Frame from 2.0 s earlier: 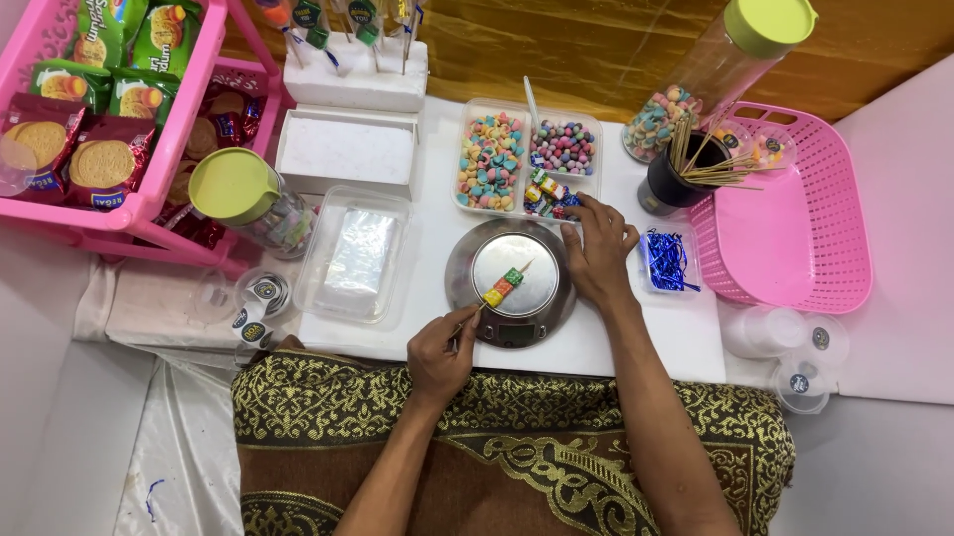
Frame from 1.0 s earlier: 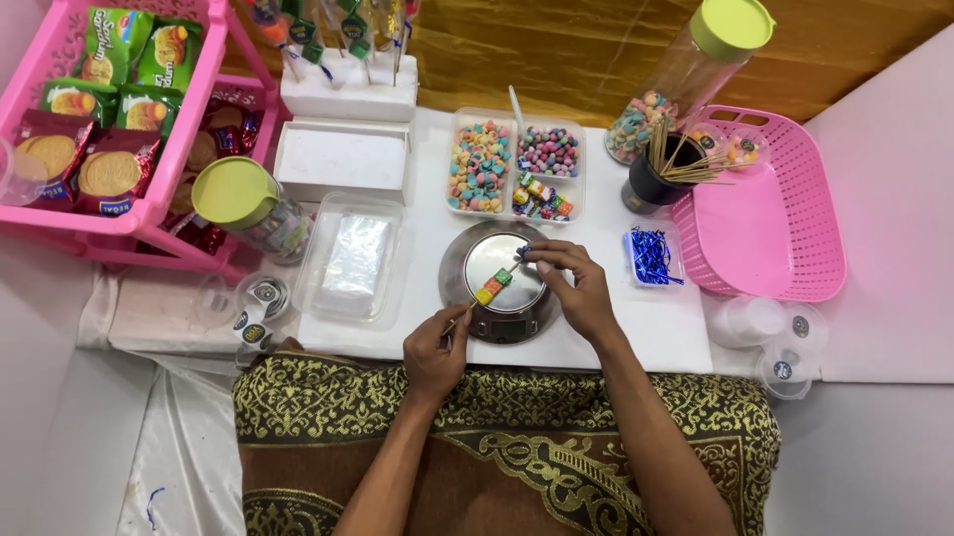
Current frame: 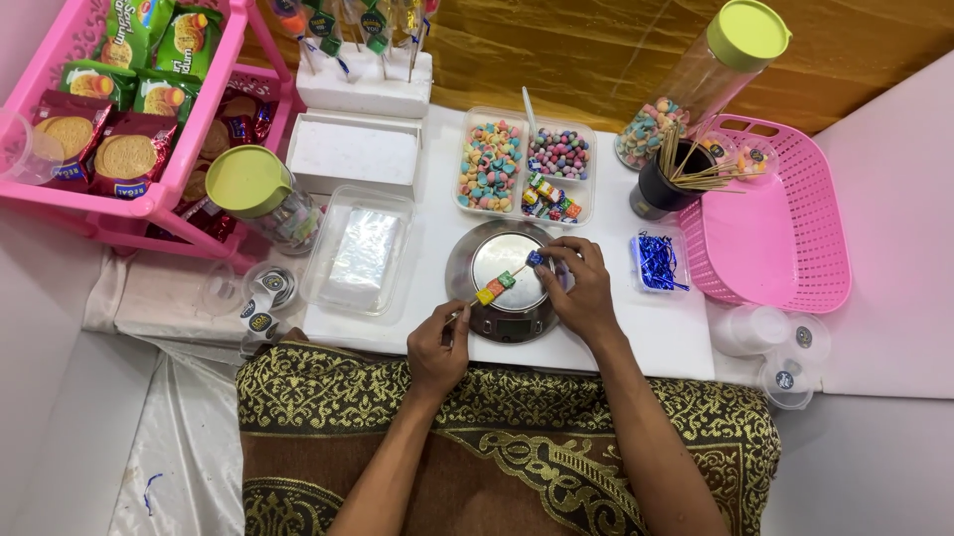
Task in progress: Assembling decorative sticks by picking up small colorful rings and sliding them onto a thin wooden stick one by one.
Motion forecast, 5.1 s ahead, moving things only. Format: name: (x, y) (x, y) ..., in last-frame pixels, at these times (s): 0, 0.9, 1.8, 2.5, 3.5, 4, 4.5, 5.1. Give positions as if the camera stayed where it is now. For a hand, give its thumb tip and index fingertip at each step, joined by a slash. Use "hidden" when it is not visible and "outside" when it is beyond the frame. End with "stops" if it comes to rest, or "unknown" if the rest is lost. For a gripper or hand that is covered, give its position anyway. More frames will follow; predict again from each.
right hand: (540, 266)/(539, 253) (537, 263)/(536, 252) (545, 254)/(543, 249) (540, 257)/(539, 254) (538, 259)/(534, 250) (536, 263)/(532, 251) (533, 265)/(531, 254) (523, 269)/(521, 262)

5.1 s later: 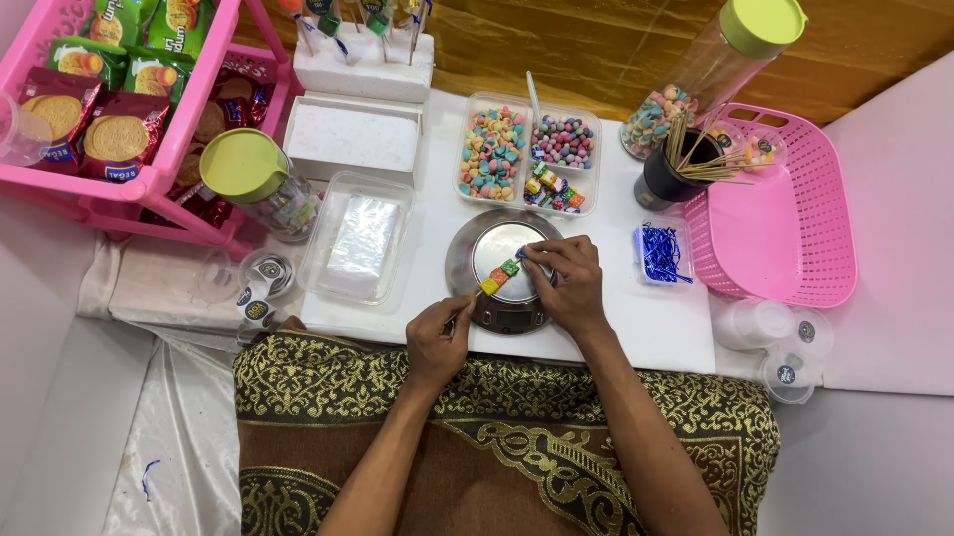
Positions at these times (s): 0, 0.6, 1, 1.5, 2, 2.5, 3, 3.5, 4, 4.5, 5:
right hand: (525, 260)/(524, 252) (523, 264)/(519, 257) (530, 267)/(527, 234) (528, 269)/(521, 246) (528, 271)/(519, 248) (527, 264)/(524, 238) (527, 260)/(527, 247) (551, 239)/(553, 221) (558, 223)/(568, 199) (561, 222)/(568, 209) (555, 216)/(555, 181)

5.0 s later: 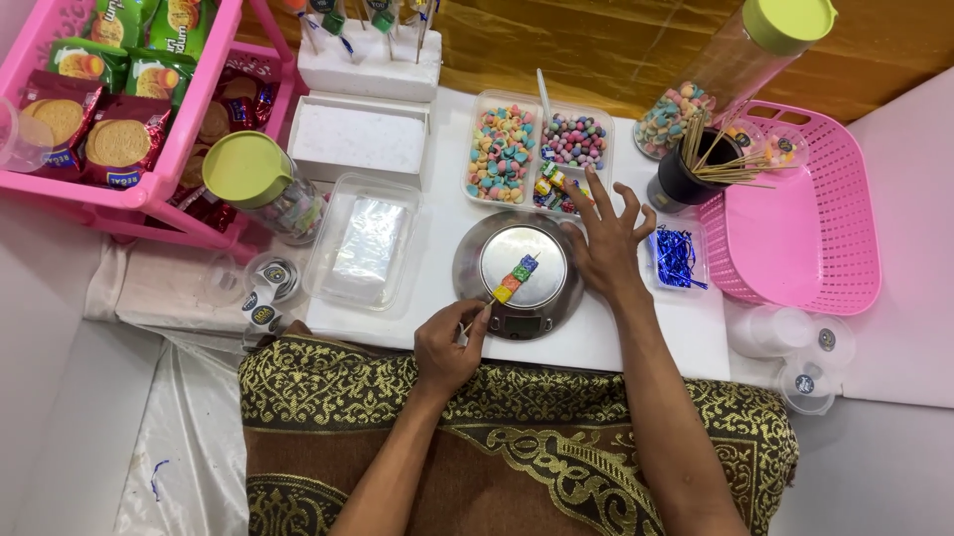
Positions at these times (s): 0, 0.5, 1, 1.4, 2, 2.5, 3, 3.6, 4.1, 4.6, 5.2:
small red cube: hidden hidden hidden hidden hidden hidden hidden hidden (568, 233) (553, 260) (546, 255)
right hand: (565, 219)/(566, 183) (557, 227)/(557, 194) (559, 193)/(550, 192) (550, 200)/(550, 194) (565, 202)/(570, 192) (558, 201)/(561, 201) (566, 203)/(553, 209) (545, 208)/(551, 204) (568, 232)/(571, 220) (559, 250)/(554, 245) (553, 258)/(552, 252)

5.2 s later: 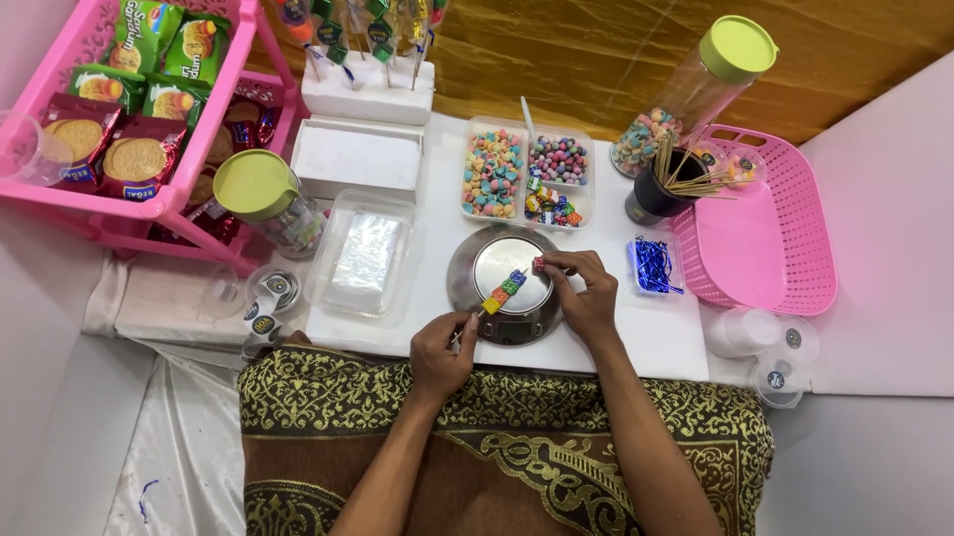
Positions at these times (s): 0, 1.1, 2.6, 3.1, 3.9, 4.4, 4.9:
right hand: (545, 267)/(544, 261) (551, 262)/(546, 256) (540, 268)/(538, 264) (535, 271)/(533, 265) (528, 275)/(525, 271) stops

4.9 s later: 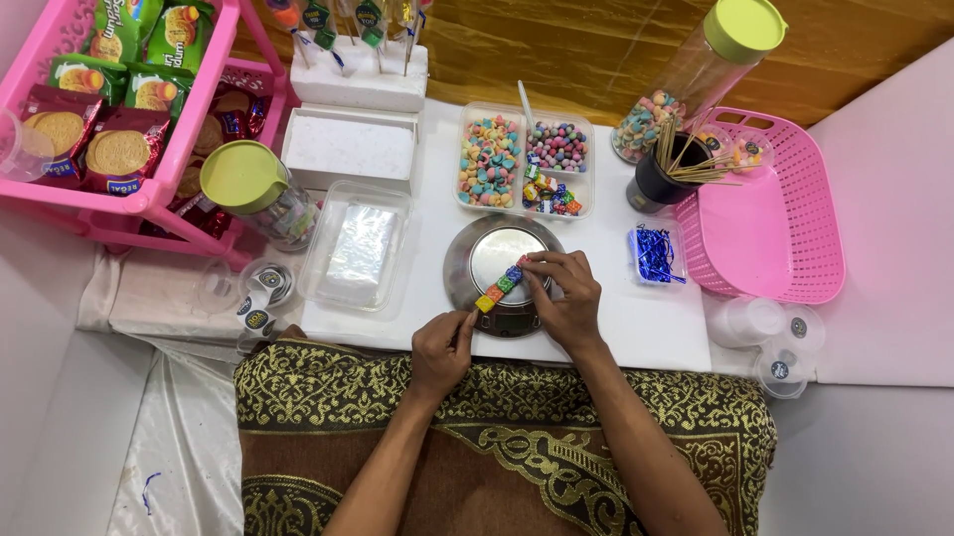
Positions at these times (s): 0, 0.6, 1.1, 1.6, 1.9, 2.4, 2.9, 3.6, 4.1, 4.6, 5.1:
wooden stick with colorful cubes: (484, 302) (485, 302) (484, 302) (490, 304) (492, 303) (488, 303) (487, 303) (493, 280) (489, 282) (500, 267) (500, 267)
small blue cube: (513, 274) (513, 274) (512, 274) (521, 278) (523, 277) (518, 277) (517, 277) (523, 254) (520, 261) (536, 260) (536, 260)
small red cube: (522, 262) (522, 262) (521, 264) (531, 271) (533, 268) (527, 267) (527, 268) (532, 245) (531, 255) (548, 259) (548, 259)
left hand: (470, 312)/(474, 322) (470, 311)/(474, 322) (467, 313)/(473, 322) (472, 313)/(475, 322) (474, 311)/(478, 321) (476, 311)/(477, 320) (474, 311)/(477, 319) (468, 303)/(473, 309) (458, 298)/(462, 300) (452, 282)/(440, 270) (488, 295)/(424, 256)
right hand: (526, 269)/(522, 264) (526, 271)/(524, 267) (530, 272)/(527, 269) (542, 268)/(541, 259) (537, 266)/(537, 257) (527, 269)/(531, 261) (526, 271)/(530, 267) (551, 256)/(556, 228) (545, 260)/(546, 237) (529, 281)/(543, 237) (553, 276)/(563, 245)

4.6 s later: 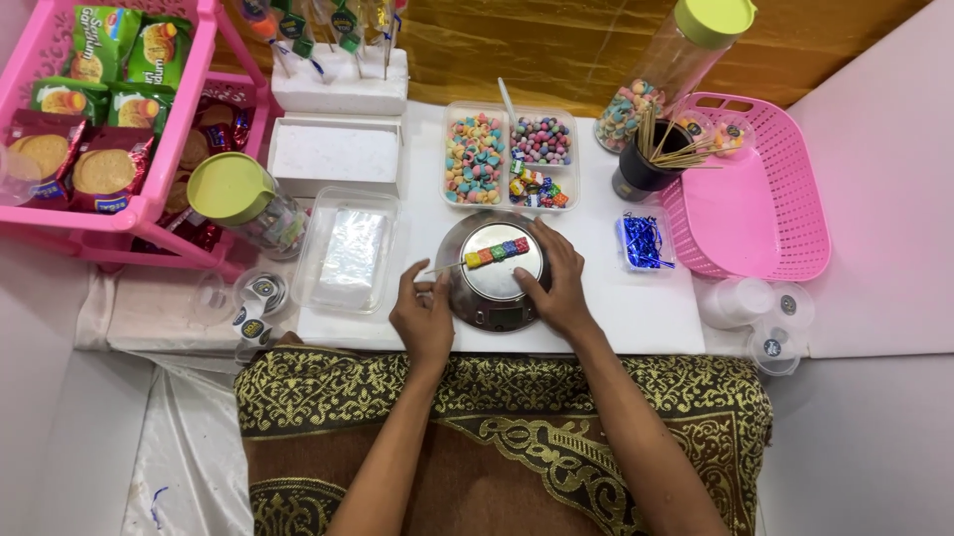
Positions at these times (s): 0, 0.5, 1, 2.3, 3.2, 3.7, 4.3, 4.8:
small clear plastic bag: hidden hidden hidden (359, 228) (334, 239) (467, 338) (507, 357) (526, 333)
left hand: (439, 275)/(427, 264) (475, 286)/(410, 251) (487, 295)/(427, 238) (376, 255)/(350, 239) (323, 222)/(328, 230) (472, 302)/(472, 331) (525, 342)/(521, 332) (479, 302)/(481, 291)
right hand: (514, 269)/(526, 226) (539, 264)/(548, 233) (545, 270)/(551, 239) (543, 273)/(553, 245) (544, 272)/(555, 244) (550, 275)/(563, 246) (530, 313)/(525, 286) (551, 318)/(541, 324)

